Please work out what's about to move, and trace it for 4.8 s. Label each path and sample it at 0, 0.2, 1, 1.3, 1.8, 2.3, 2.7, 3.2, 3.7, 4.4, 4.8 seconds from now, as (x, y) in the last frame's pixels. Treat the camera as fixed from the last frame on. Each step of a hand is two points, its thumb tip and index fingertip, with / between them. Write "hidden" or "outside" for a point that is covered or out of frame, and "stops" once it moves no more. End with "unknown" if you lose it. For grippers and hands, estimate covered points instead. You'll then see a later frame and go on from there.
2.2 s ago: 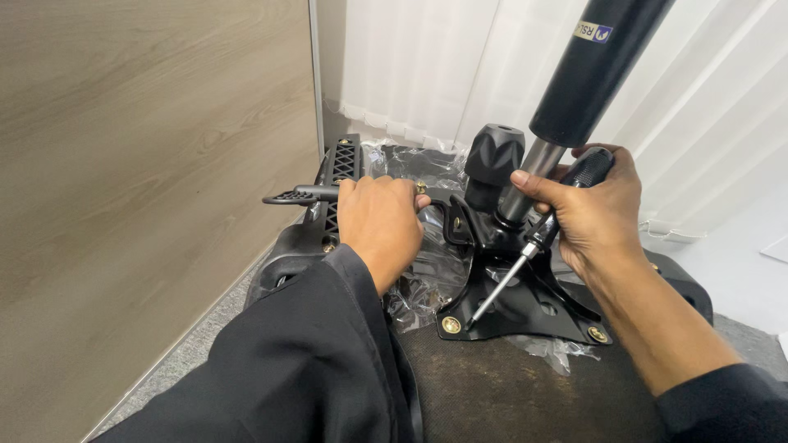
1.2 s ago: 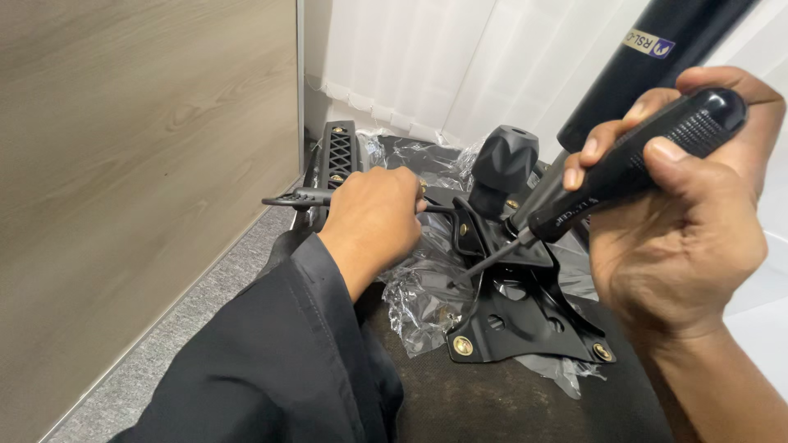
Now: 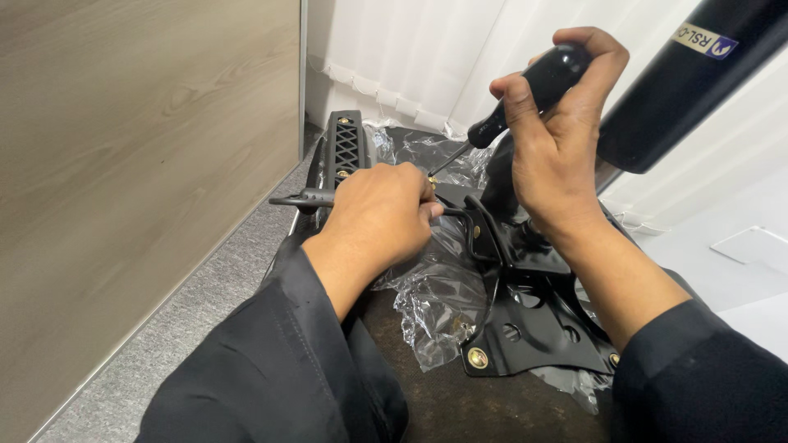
black-handled screwdriver: (505, 117) (507, 117) (498, 109) (497, 107) (499, 97) (499, 95) (500, 97) (497, 92) (503, 94) (496, 95) (494, 90)
left hand: (435, 206)/(427, 204) (444, 204)/(427, 204) (404, 193)/(399, 190) (401, 198)/(402, 198) (404, 200)/(404, 194) (403, 202)/(404, 197) (402, 202)/(414, 193) (403, 197)/(420, 192) (408, 200)/(410, 193) (403, 201)/(406, 200) (402, 197)/(410, 197)
right hand: (506, 78)/(563, 46) (502, 87)/(557, 51) (492, 67)/(542, 38) (498, 62)/(545, 34) (504, 48)/(545, 20) (507, 40)/(549, 20) (507, 51)/(552, 25) (504, 53)/(545, 10) (506, 53)/(546, 6) (519, 45)/outside (536, 3)/outside

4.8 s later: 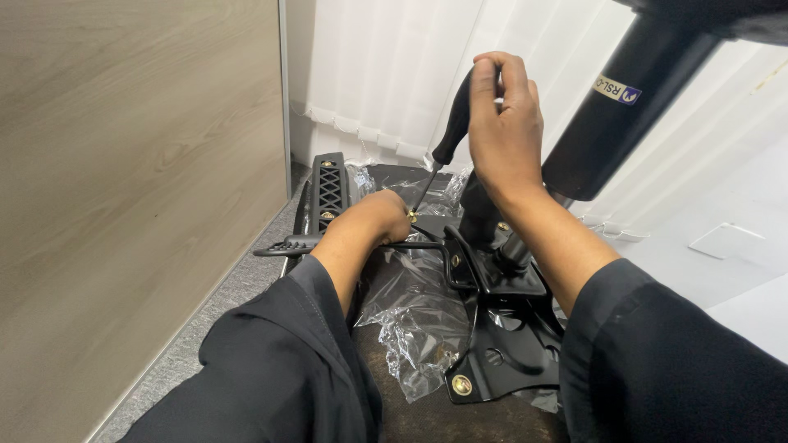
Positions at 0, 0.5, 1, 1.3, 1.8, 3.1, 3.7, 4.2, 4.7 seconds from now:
left hand: (386, 231)/(394, 230) (381, 237)/(385, 237) (389, 236)/(388, 229) (395, 240)/(394, 233) (392, 241)/(390, 233) (384, 223)/(388, 211) (374, 228)/(402, 214) stops
right hand: (478, 61)/(476, 54) (461, 76)/(479, 58) (465, 71)/(466, 67) (466, 65)/(480, 65) (455, 80)/(458, 56) (479, 70)/(465, 45) (478, 70)/(464, 46) (435, 82)/(472, 73) (465, 80)/(465, 35)

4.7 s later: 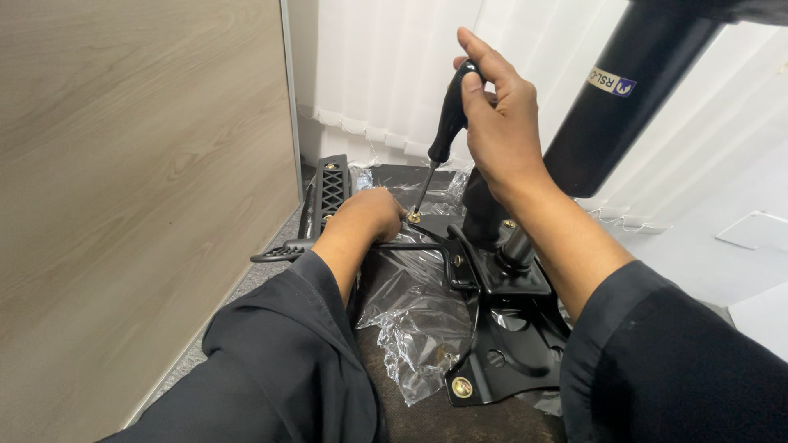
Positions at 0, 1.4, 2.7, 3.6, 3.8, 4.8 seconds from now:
gold screw: (414, 217) (415, 218) (414, 220) (425, 219) (429, 220) (432, 217)
right hand: (461, 74)/(459, 27) (459, 70)/(444, 54) (449, 85)/(450, 55) (456, 79)/(458, 57) (449, 78)/(461, 63) (444, 79)/(468, 67)

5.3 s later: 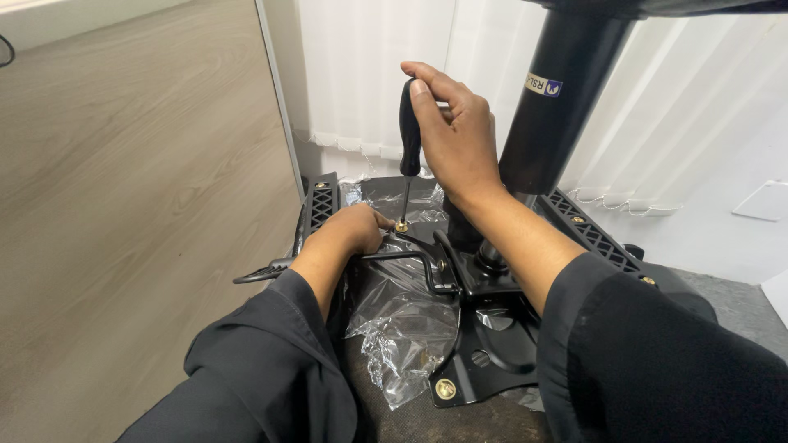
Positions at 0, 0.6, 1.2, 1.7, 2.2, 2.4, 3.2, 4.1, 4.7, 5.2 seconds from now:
right hand: (417, 92)/(404, 73) (397, 88)/(419, 84) (409, 95)/(400, 81) (395, 97)/(388, 77) (372, 125)/(382, 97) (371, 121)/(391, 114) (370, 123)/(408, 124) (370, 114)/(417, 118) (394, 96)/(385, 65) (383, 89)/(400, 73)

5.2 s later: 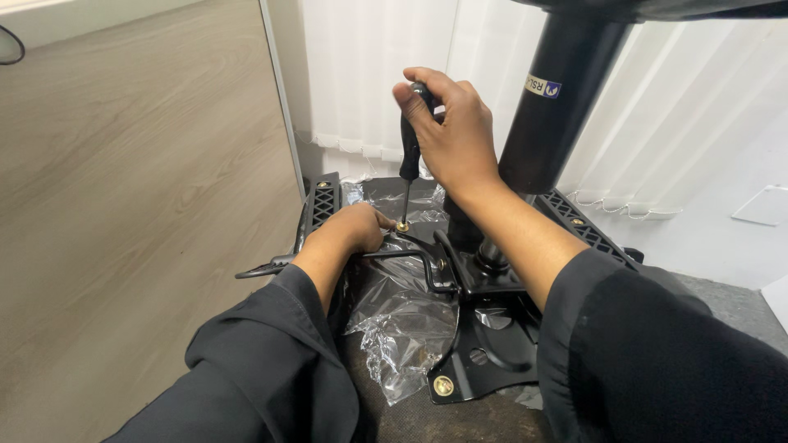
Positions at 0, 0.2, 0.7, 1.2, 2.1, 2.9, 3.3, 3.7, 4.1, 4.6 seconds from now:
right hand: (391, 89)/(407, 73) (409, 85)/(399, 76) (395, 92)/(423, 97) (392, 105)/(401, 93) (405, 107)/(420, 80) (401, 120)/(406, 90) (375, 117)/(428, 122) (400, 138)/(406, 121) (397, 125)/(437, 117) (439, 133)/(407, 112)

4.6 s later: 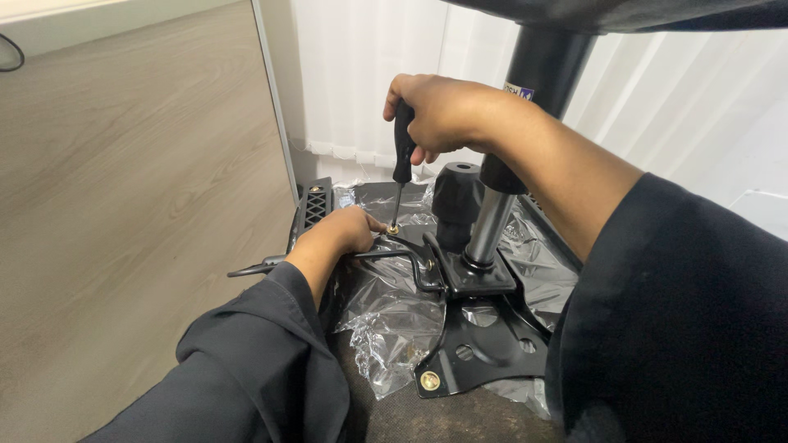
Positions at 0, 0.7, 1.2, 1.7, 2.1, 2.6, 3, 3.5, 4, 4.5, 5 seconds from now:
right hand: (426, 136)/(395, 117) (398, 134)/(386, 105) (378, 108)/(414, 106) (392, 125)/(408, 106) (371, 117)/(402, 121) (413, 149)/(398, 126) (387, 140)/(418, 131) (401, 143)/(397, 116) (389, 144)/(395, 102) (376, 141)/(405, 124) (411, 140)/(395, 117)

